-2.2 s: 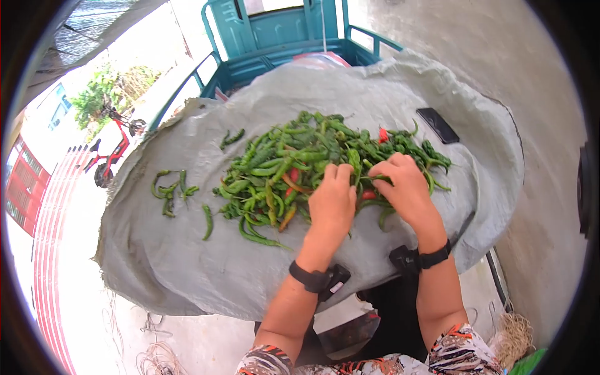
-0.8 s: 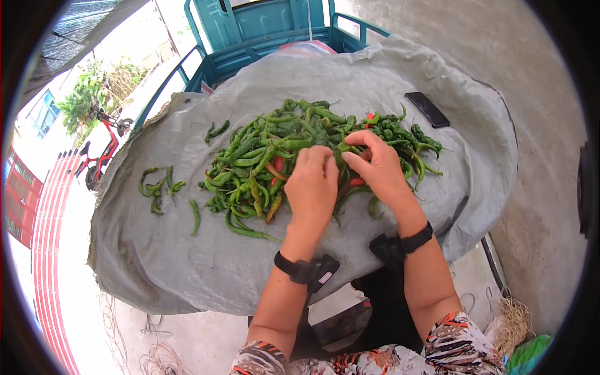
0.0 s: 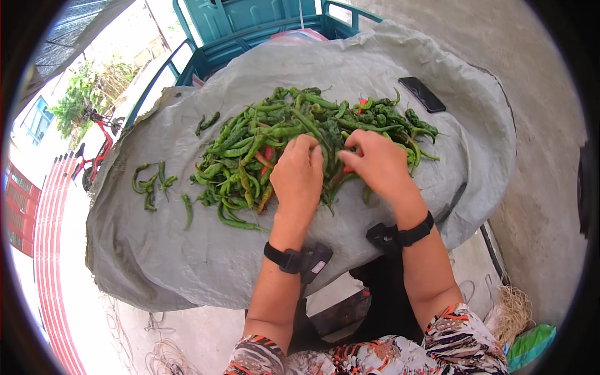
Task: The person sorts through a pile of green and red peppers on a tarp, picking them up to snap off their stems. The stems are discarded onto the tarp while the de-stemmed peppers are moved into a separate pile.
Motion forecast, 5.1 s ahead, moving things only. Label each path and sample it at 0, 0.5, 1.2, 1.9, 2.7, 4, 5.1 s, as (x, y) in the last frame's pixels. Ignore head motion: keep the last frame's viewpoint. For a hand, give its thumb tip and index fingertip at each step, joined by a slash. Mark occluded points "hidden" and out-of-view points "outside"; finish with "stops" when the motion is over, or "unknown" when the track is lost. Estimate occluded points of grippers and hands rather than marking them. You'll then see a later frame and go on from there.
long green pepper: hidden hidden (289, 133) (306, 120) hidden hidden hidden
left hand: (318, 151)/(314, 147) (330, 166)/(324, 153) (291, 139)/(286, 131) (286, 135)/(277, 123) (269, 129)/(269, 116) (308, 151)/(304, 140) (307, 188)/(308, 169)
right hand: (351, 149)/(355, 145) (348, 150)/(350, 148) (340, 143)/(340, 115) (317, 128)/(314, 113) (332, 133)/(330, 112) (342, 122)/(342, 117) (358, 109)/(354, 97)

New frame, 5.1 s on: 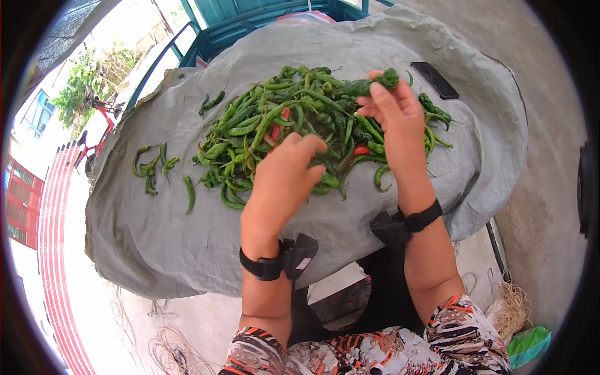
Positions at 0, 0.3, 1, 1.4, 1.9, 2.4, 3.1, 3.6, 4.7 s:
wrinkled dark green pepper: (369, 85) (420, 89) hidden hidden hidden hidden hidden hidden hidden
thick green pepper: (329, 180) (330, 175) (345, 95) hidden hidden hidden hidden hidden hidden
left hand: (317, 169)/(319, 149) (315, 177)/(319, 161) (310, 144)/(303, 119) (310, 156)/(313, 141) (301, 134)/(301, 126) (345, 172)/(350, 161) (310, 129)/(309, 125) (313, 122)/(313, 119) (353, 154)/(351, 145)
right hand: (375, 87)/(370, 75) (408, 87)/(432, 81) (376, 89)/(366, 90) (355, 111)/(348, 101) (328, 154)/(314, 131) (381, 104)/(384, 86) (393, 92)/(394, 79) (353, 120)/(349, 94) (351, 123)/(354, 110)

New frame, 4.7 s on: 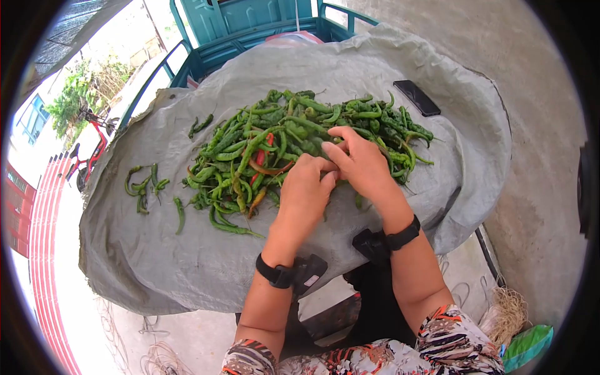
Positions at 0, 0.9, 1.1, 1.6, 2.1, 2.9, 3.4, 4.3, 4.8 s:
wide dark green pepper: hidden hidden hidden (309, 138) (327, 143) hidden hidden hidden hidden
orange-red pepper: (337, 175) (337, 175) (337, 175) (337, 175) (337, 175) (337, 175) (340, 176) (365, 131) hidden
left hand: (333, 177)/(331, 168) (324, 191)/(323, 176) (322, 185)/(321, 168) (295, 146)/(297, 135) (310, 151)/(313, 137) (332, 178)/(332, 175) (324, 181)/(327, 170) (335, 155)/(328, 137) (343, 173)/(341, 158)
right hand: (331, 147)/(335, 134) (369, 123)/(376, 113) (352, 167)/(362, 163) (353, 152)/(360, 147) (348, 124)/(343, 130) (346, 145)/(344, 139) (353, 168)/(349, 159) (365, 144)/(356, 124) (376, 140)/(372, 131)

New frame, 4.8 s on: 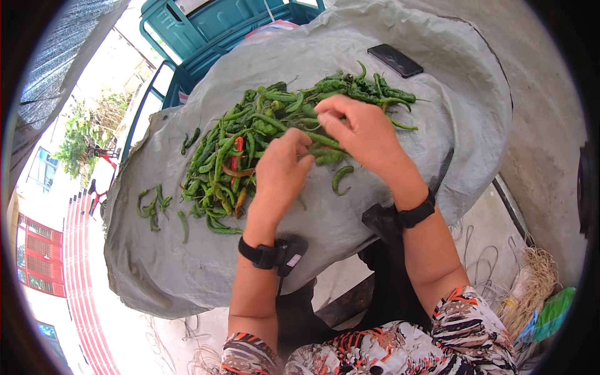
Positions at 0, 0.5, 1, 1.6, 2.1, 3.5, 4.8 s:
slender red pepper: (322, 151) (322, 151) (324, 153) (327, 155) (310, 146) (330, 137) (330, 137)
left hand: (309, 160)/(304, 146) (309, 147)/(291, 122) (321, 168)/(314, 146) (321, 169)/(316, 156) (300, 154)/(299, 141) (292, 152)/(289, 142) (267, 143)/(262, 137)
right hand: (327, 121)/(325, 112) (347, 107)/(348, 88) (341, 122)/(337, 110) (354, 92)/(354, 81) (322, 137)/(316, 130) (338, 99)/(339, 87) (291, 133)/(292, 121)

